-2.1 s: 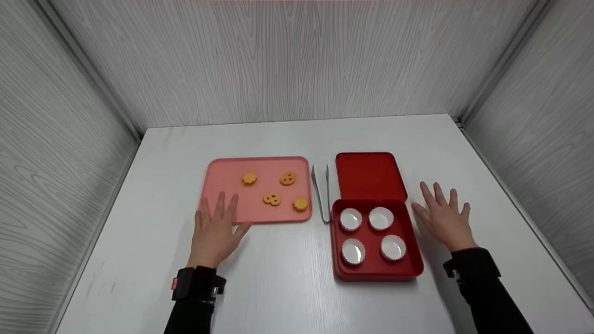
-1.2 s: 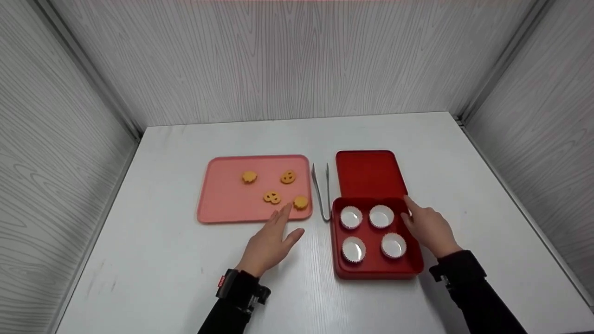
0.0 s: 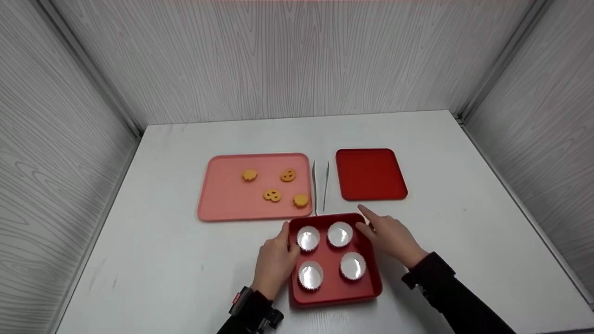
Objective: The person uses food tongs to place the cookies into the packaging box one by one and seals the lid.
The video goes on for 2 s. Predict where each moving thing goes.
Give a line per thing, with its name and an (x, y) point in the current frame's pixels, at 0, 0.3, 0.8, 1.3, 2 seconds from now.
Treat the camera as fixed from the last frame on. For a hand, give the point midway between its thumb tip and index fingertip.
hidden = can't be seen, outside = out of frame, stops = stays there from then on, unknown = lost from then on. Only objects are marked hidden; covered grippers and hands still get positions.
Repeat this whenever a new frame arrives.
metal food tongs: (320, 189) (320, 189) (320, 189) (327, 188) (335, 183)
left hand: (288, 229) (281, 231) (276, 231) stops
right hand: (355, 212) (339, 201) (320, 197) (326, 201) (337, 188)

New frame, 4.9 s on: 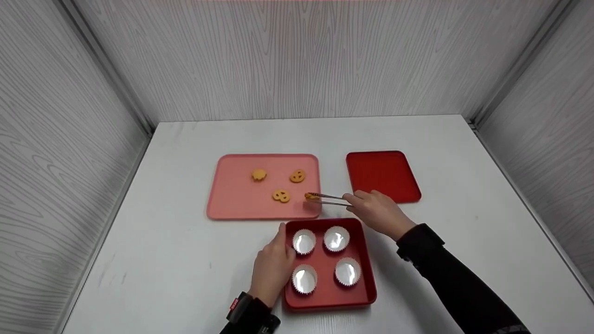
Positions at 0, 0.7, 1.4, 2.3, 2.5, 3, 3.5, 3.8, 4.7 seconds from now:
metal food tongs: (339, 200) (354, 200) (364, 230) (362, 229) (363, 229) (365, 232) (367, 230) (367, 222) (353, 204)
round scalloped cookie: (312, 197) (327, 195) (337, 228) (335, 228) (335, 229) (335, 230) (333, 237) stops
right hand: (342, 202) (362, 203) (378, 228) (371, 227) (372, 228) (375, 231) (377, 229) (377, 222) (361, 205)

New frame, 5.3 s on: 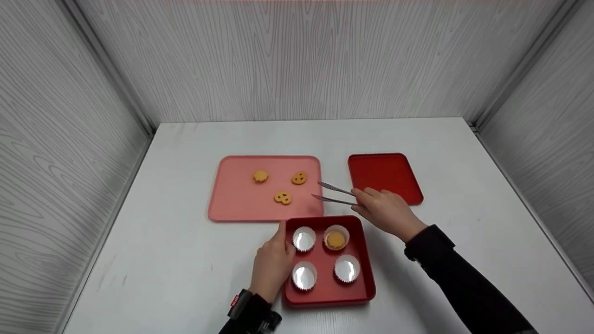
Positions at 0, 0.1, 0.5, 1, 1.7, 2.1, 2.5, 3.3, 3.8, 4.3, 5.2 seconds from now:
metal food tongs: (345, 197) (343, 195) (335, 186) (332, 184) (329, 181) (327, 175) (323, 171) (323, 180) (322, 182) (328, 184) (343, 204)
pretzel-shaped cookie: (299, 177) (299, 177) (299, 177) (299, 177) (297, 176) (296, 175) (296, 175) (296, 180) (295, 181) (299, 183) (311, 200)
right hand: (348, 197) (346, 195) (335, 187) (331, 185) (328, 182) (326, 178) (322, 174) (321, 181) (319, 182) (326, 184) (352, 206)

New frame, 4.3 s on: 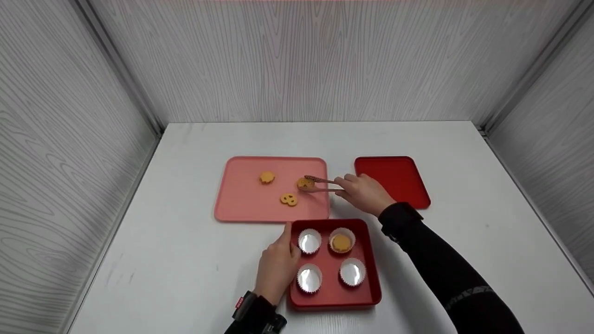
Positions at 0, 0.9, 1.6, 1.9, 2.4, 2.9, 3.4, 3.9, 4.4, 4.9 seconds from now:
metal food tongs: (334, 186) (349, 207) (344, 237) (340, 237) (340, 238) (342, 236) (345, 215) (334, 207) (329, 207) (324, 204)
pretzel-shaped cookie: (305, 185) (318, 201) (313, 236) (310, 238) (309, 238) (313, 243) stops
right hand: (333, 186) (358, 208) (354, 233) (351, 236) (349, 237) (352, 235) (353, 217) (339, 207) (329, 206) (324, 204)

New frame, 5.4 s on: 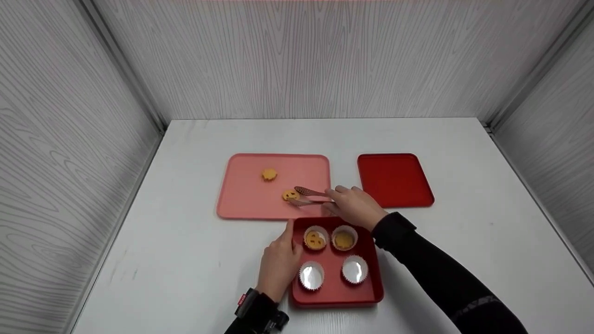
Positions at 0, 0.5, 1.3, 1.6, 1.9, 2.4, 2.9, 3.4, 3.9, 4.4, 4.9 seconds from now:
metal food tongs: (321, 199) (316, 197) (321, 196) (325, 195) (334, 195) (354, 199) (368, 215) (379, 234) (386, 254) (385, 255) (380, 256)
pretzel-shaped cookie: (291, 196) (291, 195) (296, 195) (299, 193) (307, 191) (325, 193) (337, 211) (347, 234) (354, 257) stops
right hand: (322, 196) (317, 196) (323, 196) (327, 195) (337, 196) (360, 201) (378, 216) (390, 234) (394, 250) (390, 253) (384, 254)

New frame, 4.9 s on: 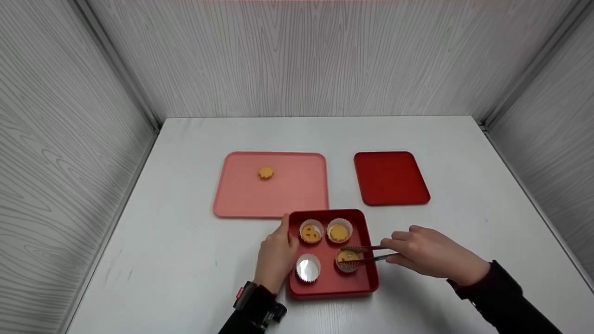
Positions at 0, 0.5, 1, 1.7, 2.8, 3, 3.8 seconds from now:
metal food tongs: (377, 253) (376, 251) (374, 246) (369, 227) (348, 198) (343, 197) (322, 184)
right hand: (381, 252) (379, 249) (381, 244) (377, 227) (356, 199) (348, 197) (323, 184)

